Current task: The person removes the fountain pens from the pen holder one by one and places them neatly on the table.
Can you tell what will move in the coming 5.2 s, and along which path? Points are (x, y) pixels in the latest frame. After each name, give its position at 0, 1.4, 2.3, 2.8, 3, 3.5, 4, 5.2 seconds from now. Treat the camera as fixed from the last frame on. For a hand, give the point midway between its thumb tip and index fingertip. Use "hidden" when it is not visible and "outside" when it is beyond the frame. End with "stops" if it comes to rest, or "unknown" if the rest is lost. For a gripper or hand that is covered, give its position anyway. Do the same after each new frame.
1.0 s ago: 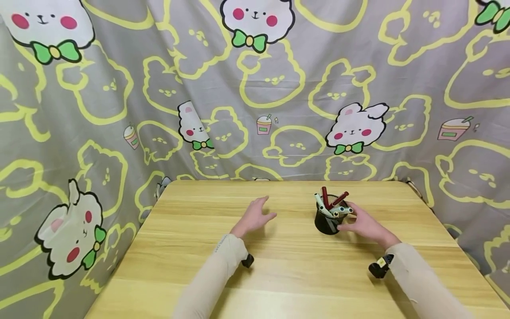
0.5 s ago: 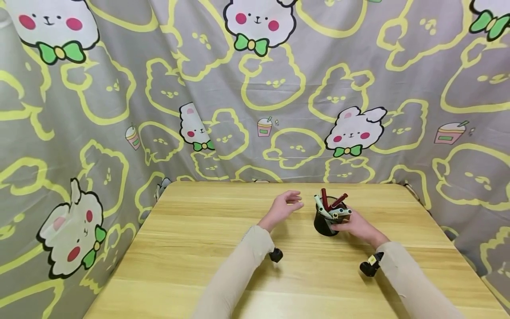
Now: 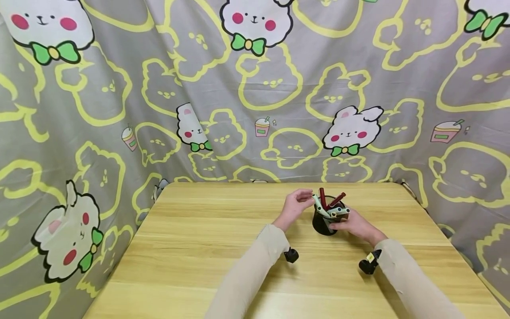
mint green fountain pen: (319, 204) (314, 198) (281, 192) (276, 206) (277, 212) (282, 220) (286, 225) (291, 228)
left hand: (316, 197) (306, 181) (274, 175) (271, 186) (275, 191) (280, 199) (283, 204) (291, 211)

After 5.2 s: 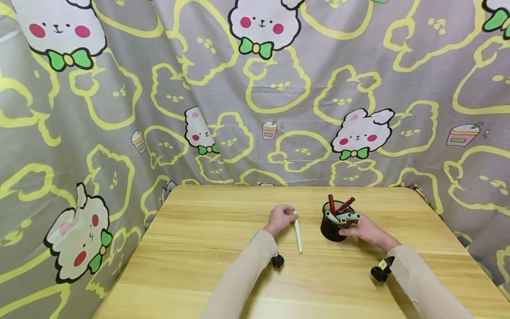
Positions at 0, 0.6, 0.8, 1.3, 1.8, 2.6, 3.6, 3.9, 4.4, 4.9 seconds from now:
mint green fountain pen: (332, 218) (332, 218) (332, 218) (332, 218) (332, 218) (332, 218) (327, 217) (326, 214) (317, 200) (292, 204)
left hand: (298, 216) (298, 216) (298, 214) (297, 216) (297, 215) (316, 210) (328, 215) (327, 209) (308, 186) (283, 186)

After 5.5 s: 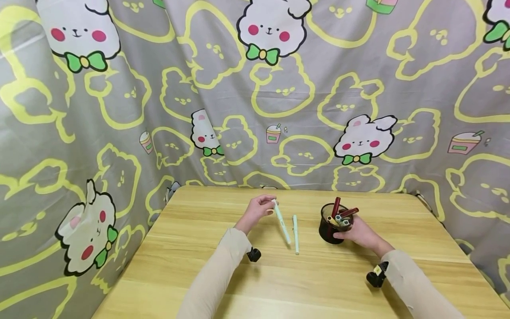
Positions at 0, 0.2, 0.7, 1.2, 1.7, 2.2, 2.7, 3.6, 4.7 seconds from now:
mint green fountain pen: (282, 222) (278, 224) (280, 227) (285, 232) (286, 235) (287, 234) (287, 236) (284, 235) (276, 230)
left hand: (276, 201) (275, 203) (277, 209) (283, 216) (285, 219) (286, 219) (288, 220) (288, 221) (296, 212)

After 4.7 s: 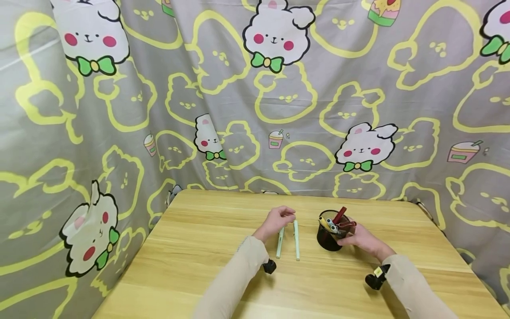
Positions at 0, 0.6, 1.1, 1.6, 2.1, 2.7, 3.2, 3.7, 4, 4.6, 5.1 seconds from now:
yellow fountain pen: (326, 224) (326, 224) (321, 221) (321, 219) (321, 216) (314, 207) (295, 202) (272, 212) (267, 221) (273, 233) (272, 237)
left hand: (297, 216) (319, 218) (323, 219) (320, 214) (319, 206) (307, 195) (284, 187) (266, 194) (263, 203) (267, 214) (268, 220)

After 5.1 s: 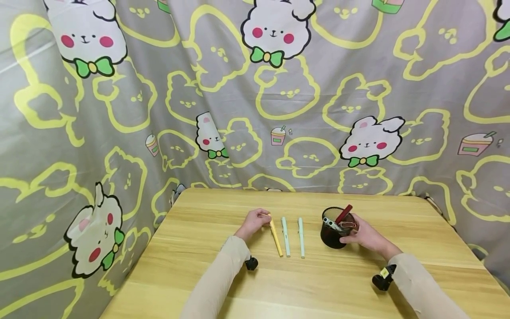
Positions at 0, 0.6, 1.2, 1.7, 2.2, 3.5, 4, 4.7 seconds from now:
left hand: (272, 218) (277, 220) (279, 221) (279, 222) (279, 223) (275, 211) (289, 212) (319, 221)

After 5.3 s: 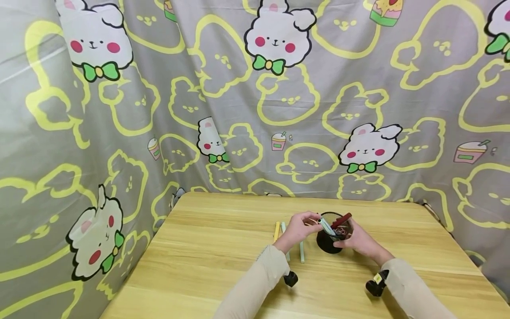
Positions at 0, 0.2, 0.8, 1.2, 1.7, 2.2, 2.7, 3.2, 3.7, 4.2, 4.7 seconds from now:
mint green fountain pen: (325, 226) (326, 226) (324, 223) (322, 219) (311, 206) (285, 205) (265, 216) (258, 229) (261, 234) (263, 236) (266, 237)
left hand: (325, 225) (325, 224) (322, 216) (315, 205) (297, 190) (273, 188) (258, 197) (254, 208) (258, 213) (261, 216) (265, 219)

